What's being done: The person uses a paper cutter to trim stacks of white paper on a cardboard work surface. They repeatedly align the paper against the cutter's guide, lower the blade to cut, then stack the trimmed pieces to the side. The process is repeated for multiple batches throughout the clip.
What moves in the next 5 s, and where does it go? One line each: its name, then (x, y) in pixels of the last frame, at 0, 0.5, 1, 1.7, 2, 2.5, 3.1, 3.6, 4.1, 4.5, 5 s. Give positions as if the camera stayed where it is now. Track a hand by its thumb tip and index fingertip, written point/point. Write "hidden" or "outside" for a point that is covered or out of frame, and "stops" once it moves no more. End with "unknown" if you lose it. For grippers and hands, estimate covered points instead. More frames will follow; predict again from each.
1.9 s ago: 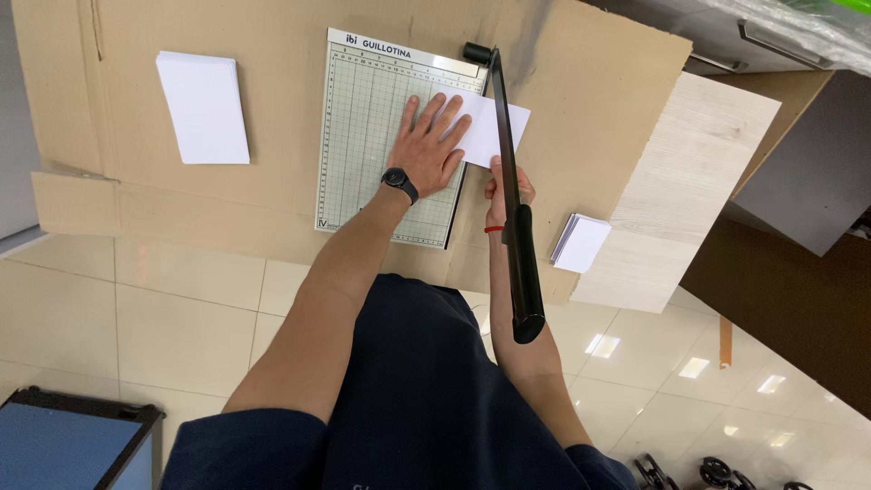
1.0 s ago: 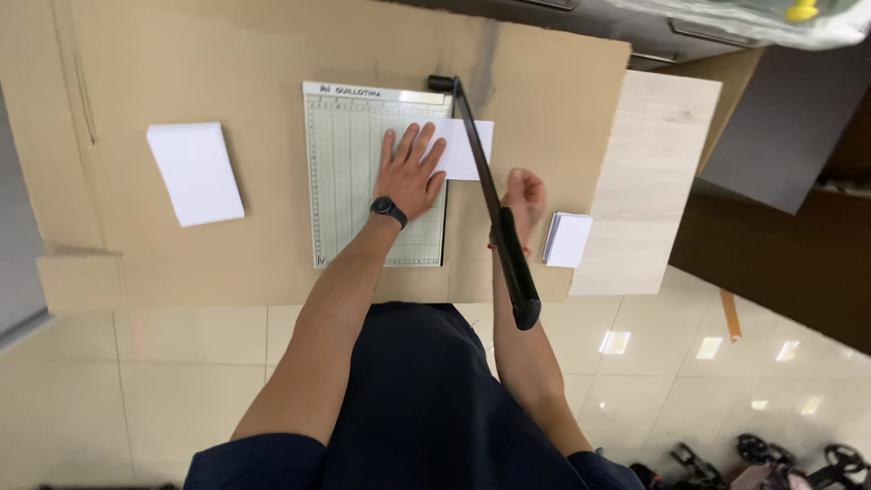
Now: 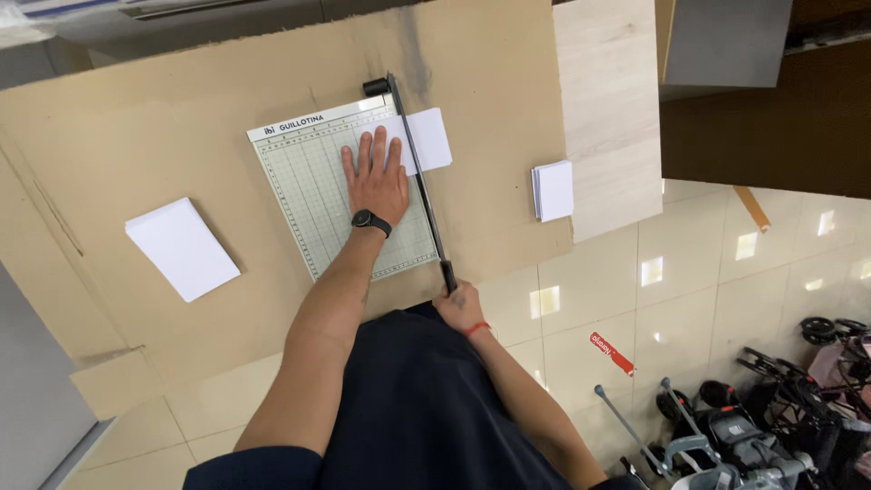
left hand: (403, 164)/(398, 136) (401, 165)/(394, 135) (401, 168)/(393, 137) (385, 200)/(380, 167) (296, 294)/(288, 278) (235, 319)/(231, 311) (229, 324)/(228, 320) (229, 326)/(227, 321) (230, 326)/(227, 321) (227, 321)/(219, 311) (191, 280)/(198, 278)
right hand: (438, 299)/(442, 296) (436, 244)/(434, 247) (433, 151)/(434, 149) (404, 260)/(406, 258) (308, 279)/(314, 276) (217, 275)/(187, 265) (206, 280)/(171, 257) (209, 274)/(172, 255) (206, 275)/(164, 253) (206, 277)/(169, 253) (200, 291)/(169, 267)

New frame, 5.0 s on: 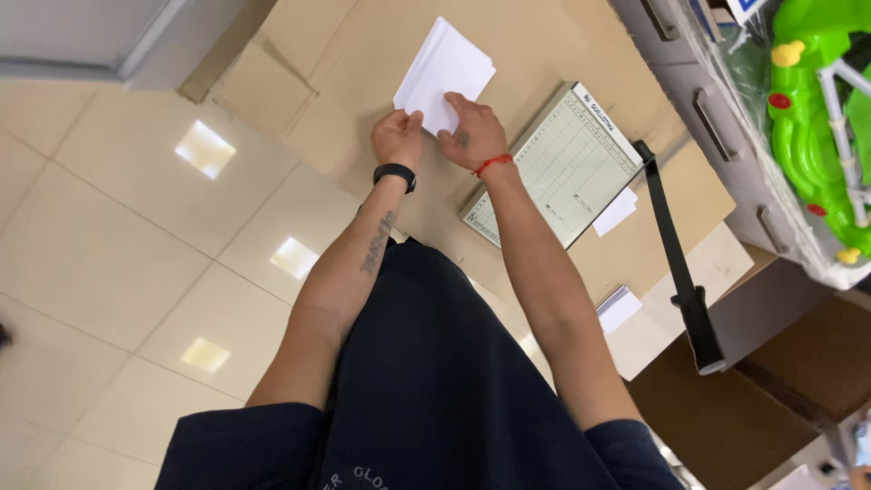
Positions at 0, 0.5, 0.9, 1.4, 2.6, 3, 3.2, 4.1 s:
white paper sheet: (448, 82) (511, 137) (547, 215) (552, 211) (610, 207) stops
left hand: (418, 113)/(417, 116) (469, 141)/(468, 150) (536, 198)/(546, 203) (536, 211)/(523, 191) (607, 209)/(622, 200) (602, 210)/(612, 191) stops
right hand: (440, 135)/(444, 96) (532, 179)/(549, 164) (568, 236)/(574, 231) (564, 237)/(565, 236) (610, 229)/(611, 235) (622, 229)/(620, 229) (624, 227)/(622, 228) (770, 360)/(743, 314)

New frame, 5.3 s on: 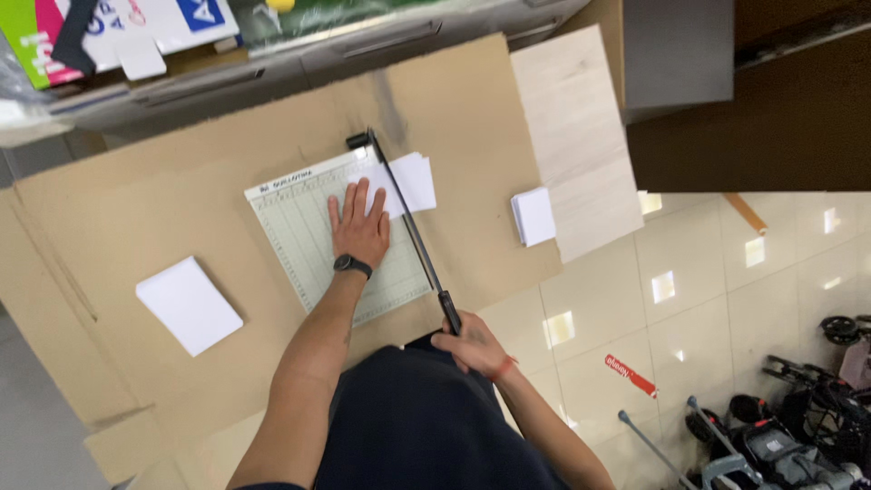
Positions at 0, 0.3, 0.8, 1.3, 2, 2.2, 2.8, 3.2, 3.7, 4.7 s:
white paper sheet: hidden hidden hidden hidden (159, 312) (159, 312) (155, 316) (157, 319) (153, 324) (181, 320)
left hand: (388, 210)/(384, 187) (391, 209)/(387, 185) (402, 225)/(400, 200) (356, 281)/(351, 267) (242, 377)/(233, 369) (232, 371)/(217, 363) (191, 363)/(182, 353) (179, 366)/(190, 357) (173, 371)/(191, 372) (191, 348)/(199, 343)
right hand: (429, 341)/(441, 335) (462, 322)/(447, 268) (404, 206)/(404, 202) (425, 212)/(433, 214) (202, 342)/(176, 333) (213, 332)/(175, 321) (195, 334)/(173, 329) (206, 343)/(170, 326) (195, 358)/(173, 327) (191, 326)/(164, 315)

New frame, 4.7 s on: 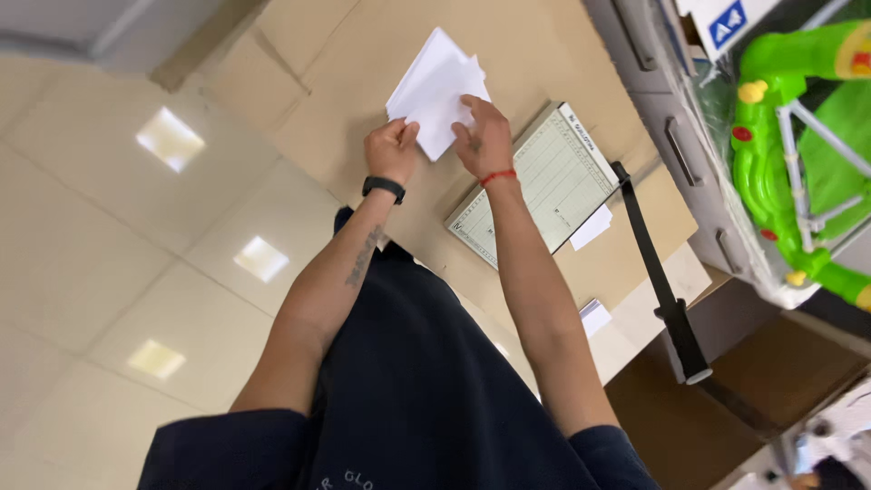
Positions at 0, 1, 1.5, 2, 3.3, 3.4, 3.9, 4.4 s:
white paper sheet: (441, 105) (537, 226) (536, 230) (534, 251) (541, 234) (547, 237) (593, 214) (591, 215)
left hand: (412, 124)/(415, 128) (520, 208)/(522, 204) (509, 208)/(506, 210) (522, 218)/(522, 189) (517, 234)/(511, 232) (524, 236)/(518, 234) (578, 218)/(592, 206) (578, 218)/(591, 203)
right hand: (455, 124)/(460, 95) (561, 251)/(565, 244) (565, 256)/(567, 255) (559, 253)/(558, 252) (556, 258)/(553, 258) (553, 263)/(549, 263) (594, 231)/(593, 236) (591, 235)/(588, 235)

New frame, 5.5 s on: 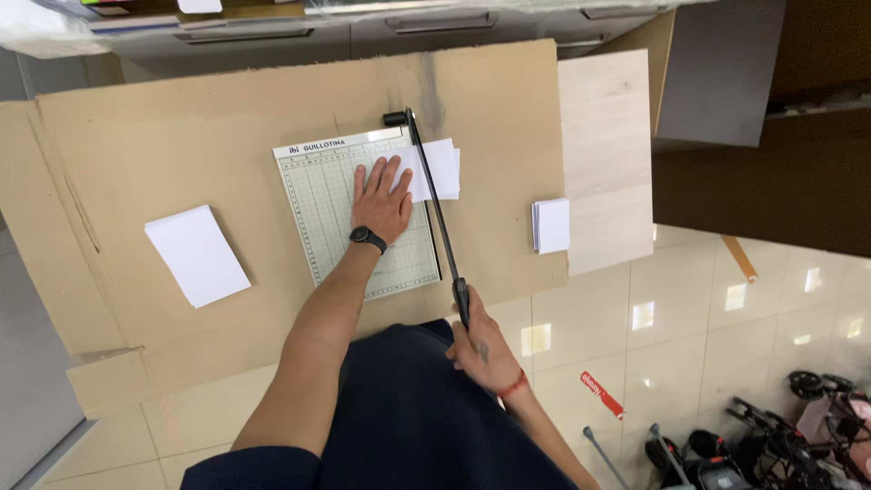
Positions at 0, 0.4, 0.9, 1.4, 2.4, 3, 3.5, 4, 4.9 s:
black paper cutter blade arm: (441, 225) (437, 223) (469, 232) (424, 214) stops
bunch of small white paper pieces: hidden hidden hidden (438, 169) (437, 181) (489, 294) (439, 280) (384, 249) (386, 243)
left hand: (411, 191)/(411, 168) (422, 191)/(420, 168) (424, 189)/(422, 166) (423, 196)/(417, 174) (443, 208)/(434, 182) (492, 299)/(497, 297) (426, 287)/(422, 280) (363, 259)/(369, 249) (375, 247)/(382, 236)
right hand: (454, 321)/(464, 281) (440, 321)/(445, 319) (470, 349)/(460, 310) (430, 197)/(431, 186) (482, 273)/(480, 278) (487, 301)/(489, 307) (445, 288)/(449, 290) (400, 258)/(393, 245) (397, 249)/(398, 240)

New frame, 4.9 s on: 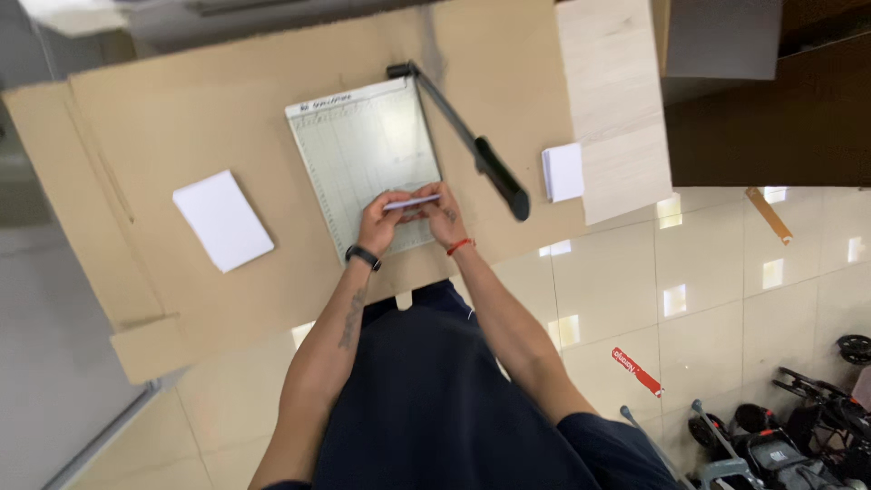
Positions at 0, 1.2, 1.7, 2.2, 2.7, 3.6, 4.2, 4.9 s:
bunch of small white paper pieces: (411, 203) (544, 173) stops
left hand: (401, 202)/(407, 190) (468, 213)/(465, 214) (368, 244)/(368, 261) (250, 304)/(245, 304) (207, 294)/(184, 288) (209, 290)/(184, 285) (202, 287)/(175, 278) (197, 287)/(172, 278)
right hand: (423, 201)/(423, 192) (525, 241)/(521, 251) (387, 246)/(395, 250) (209, 278)/(203, 263) (217, 270)/(199, 251) (196, 264)/(177, 246) (204, 260)/(189, 237) (206, 262)/(195, 239)

